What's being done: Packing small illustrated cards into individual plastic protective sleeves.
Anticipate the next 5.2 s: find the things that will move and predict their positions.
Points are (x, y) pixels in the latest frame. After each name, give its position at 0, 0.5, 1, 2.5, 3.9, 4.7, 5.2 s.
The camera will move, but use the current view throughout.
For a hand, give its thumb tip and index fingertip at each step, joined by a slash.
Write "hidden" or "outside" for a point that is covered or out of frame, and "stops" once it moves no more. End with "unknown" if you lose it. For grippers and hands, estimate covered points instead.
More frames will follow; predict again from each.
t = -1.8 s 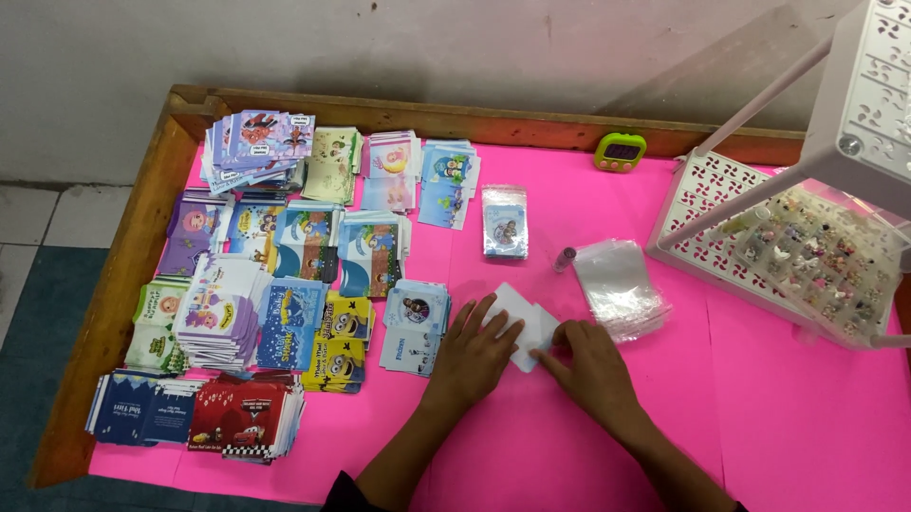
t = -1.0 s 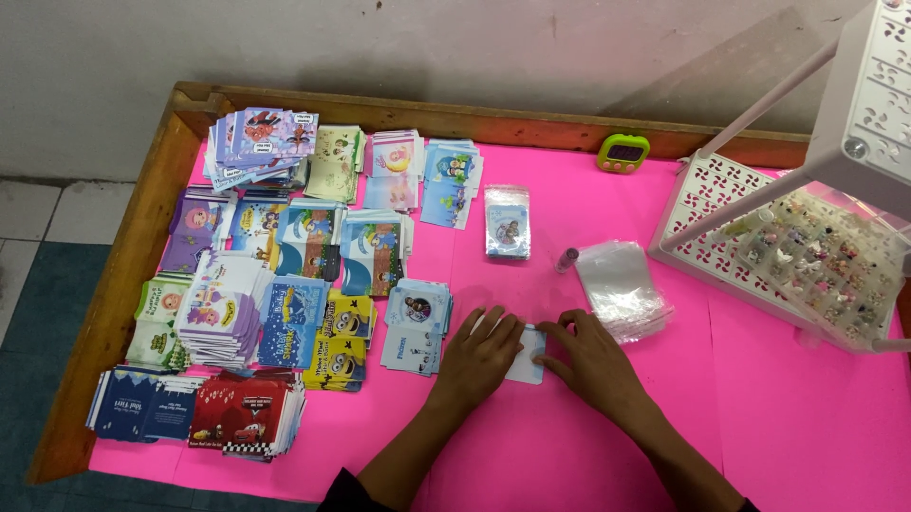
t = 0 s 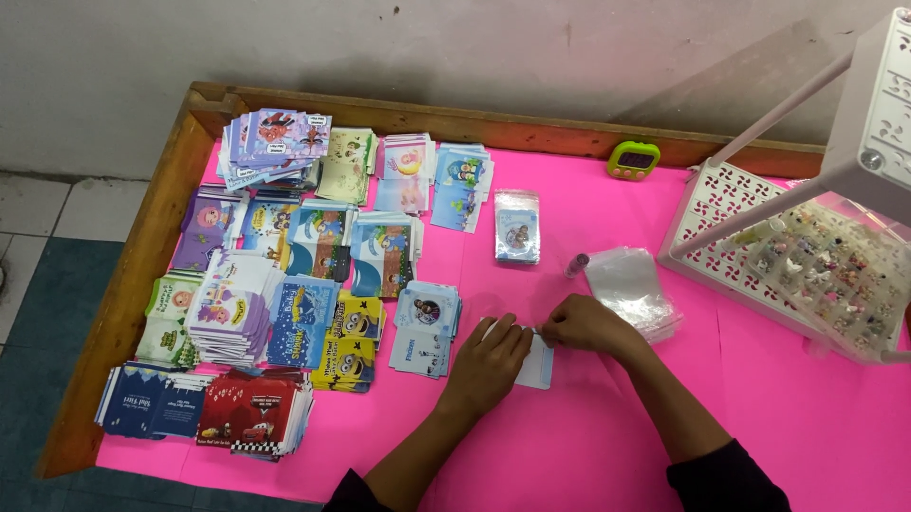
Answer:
light blue Frozen card: (532, 360) (534, 360) (535, 369) (558, 365) (538, 383) (517, 345) (541, 322)
left hand: (526, 346)/(528, 334) (526, 348)/(532, 334) (532, 355)/(531, 338) (529, 364)/(527, 354) (526, 338)/(526, 345) (483, 308)/(486, 312) (511, 323)/(513, 300)
right hand: (544, 331)/(551, 346) (573, 341)/(577, 351) (549, 347)/(549, 337) (576, 322)/(569, 327) (552, 350)/(544, 347) (543, 366)/(532, 359) (556, 340)/(562, 328)

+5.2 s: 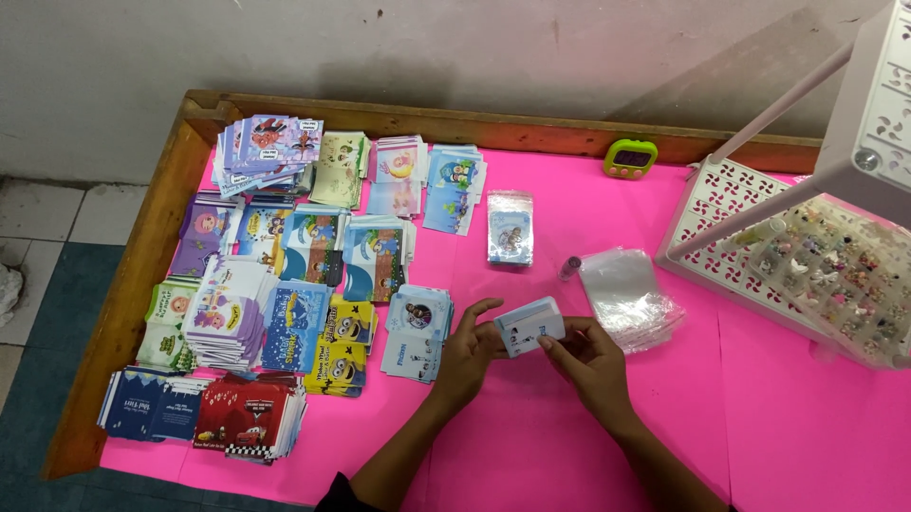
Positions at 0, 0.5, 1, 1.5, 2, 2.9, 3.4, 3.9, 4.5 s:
light blue Frozen card: (530, 326) (536, 322) (547, 330) (517, 334) (536, 358) (517, 349) (524, 344) (543, 335) (519, 315)
left hand: (498, 328)/(502, 304) (521, 345)/(504, 311) (526, 351)/(523, 331) (500, 334)/(504, 331) (500, 325)/(508, 314) (497, 322)/(495, 329) (500, 325)/(496, 325) (521, 340)/(518, 349) (498, 327)/(497, 335)
right hand: (545, 344)/(552, 332) (543, 343)/(575, 304) (538, 357)/(559, 315) (588, 319)/(602, 293) (543, 347)/(536, 340) (545, 354)/(542, 351) (539, 352)/(539, 343) (529, 357)/(543, 328) (572, 331)/(590, 308)

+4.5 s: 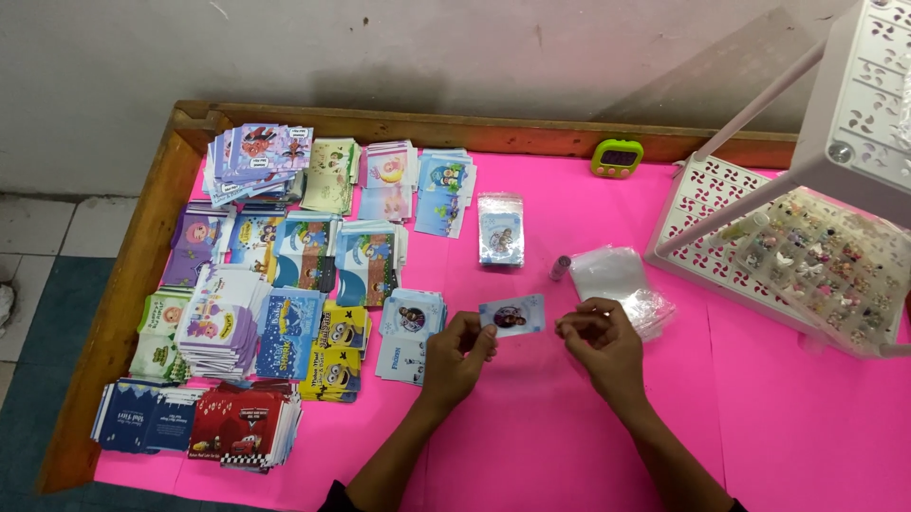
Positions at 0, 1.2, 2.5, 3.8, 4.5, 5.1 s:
light blue Frozen card: (511, 316) (530, 346) (526, 345) (524, 354) (537, 340) (521, 341)
clear plastic sleeve: hidden (613, 294) (520, 339) (505, 337) (532, 338) (527, 340)
left hand: (490, 328)/(489, 336) (515, 347)/(507, 330) (481, 323)/(500, 316) (501, 333)/(504, 307) (512, 343)/(512, 327) (516, 347)/(516, 336)
right hand: (564, 331)/(581, 308) (623, 291)/(632, 284) (533, 346)/(539, 311) (523, 358)/(535, 327) (537, 344)/(551, 320) (540, 344)/(548, 316)

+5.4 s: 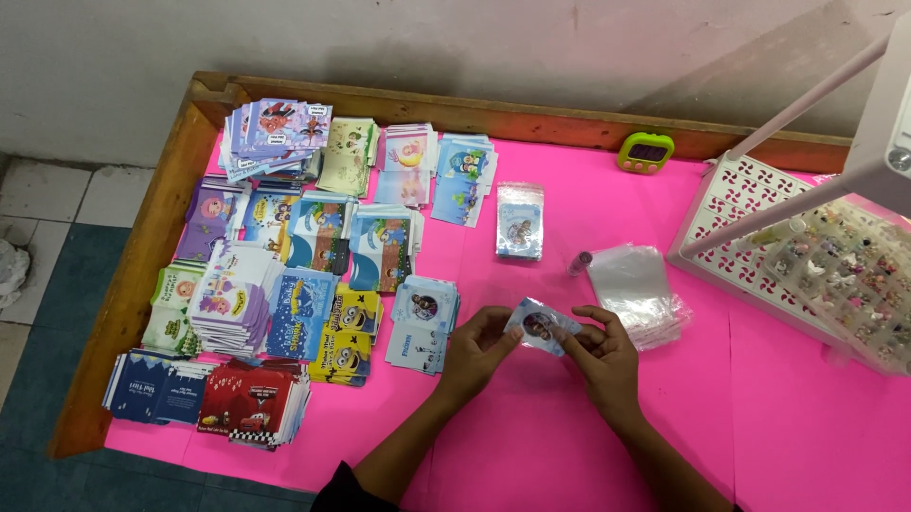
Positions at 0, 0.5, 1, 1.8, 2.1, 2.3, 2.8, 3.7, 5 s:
light blue Frozen card: (542, 327) (540, 337) (543, 327) (544, 321) (541, 327) (540, 329) (535, 330) (546, 327) (539, 352)
left hand: (523, 329)/(522, 317) (532, 345)/(529, 325) (512, 318)/(511, 313) (509, 317)/(511, 316) (510, 317)/(510, 312) (509, 317)/(510, 314) (510, 319)/(510, 314) (535, 350)/(524, 341) (499, 313)/(503, 311)
right hand: (556, 336)/(574, 310) (555, 346)/(577, 309) (557, 340)/(577, 307) (561, 334)/(579, 309) (556, 339)/(576, 309) (557, 339)/(577, 312) (563, 334)/(569, 322) (556, 342)/(562, 346) (552, 351)/(546, 344)

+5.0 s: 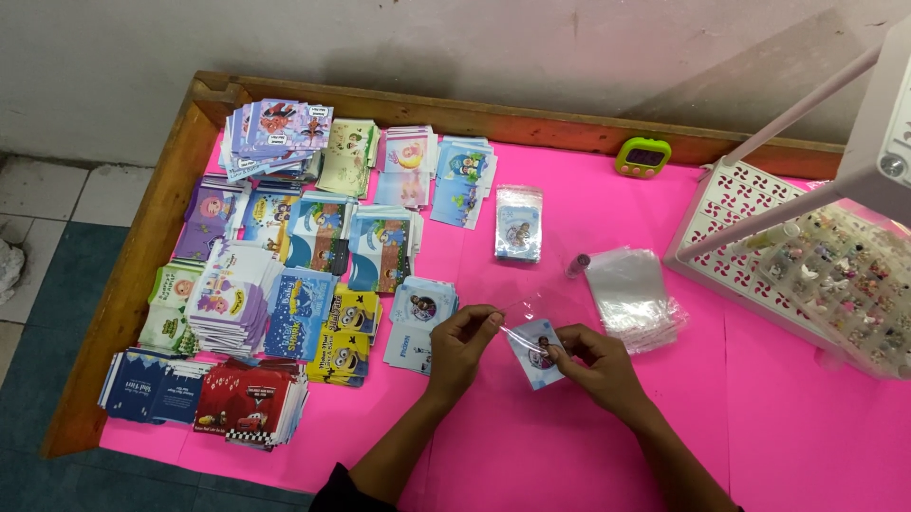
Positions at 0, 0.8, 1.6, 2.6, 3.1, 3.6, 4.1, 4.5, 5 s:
light blue Frozen card: (538, 353) (528, 352) (538, 324) (536, 311) (523, 232) (523, 240) (521, 232) stops
clear plastic sleeve: (532, 343) (526, 342) (540, 316) (538, 303) (523, 221) stops
left hand: (498, 314)/(502, 312) (502, 324)/(502, 320) (515, 330)/(515, 322) (508, 322)/(509, 313) (501, 242)/(499, 234) (511, 246)/(494, 233) (536, 262)/(528, 240) (529, 264)/(524, 254) (513, 256)/(520, 252)
right hand: (550, 352)/(544, 345) (540, 356)/(534, 347) (556, 335)/(554, 338) (562, 326)/(558, 323) (538, 343)/(542, 331) stops

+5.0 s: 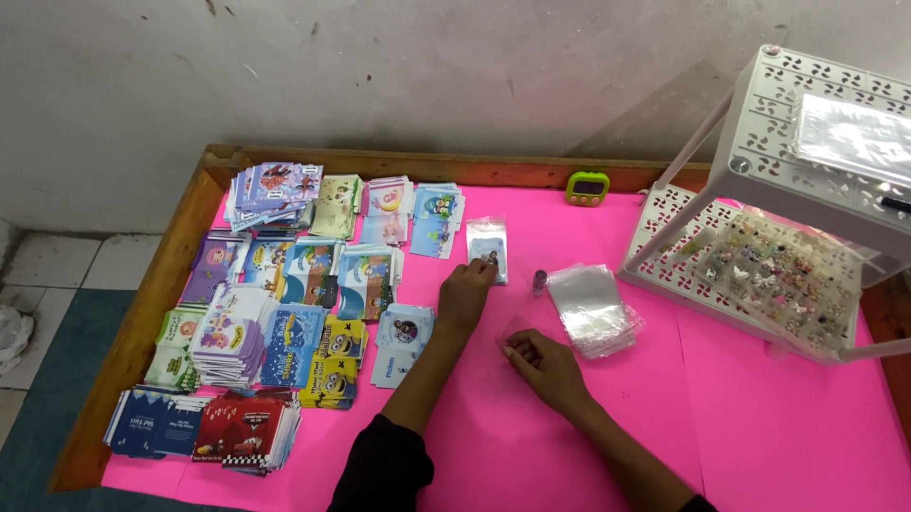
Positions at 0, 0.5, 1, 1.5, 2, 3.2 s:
left hand: (484, 276)/(490, 273) (481, 273)/(492, 265) (447, 331)/(419, 328) (434, 326)/(420, 324) (427, 318)/(417, 319) (423, 316)/(418, 320)

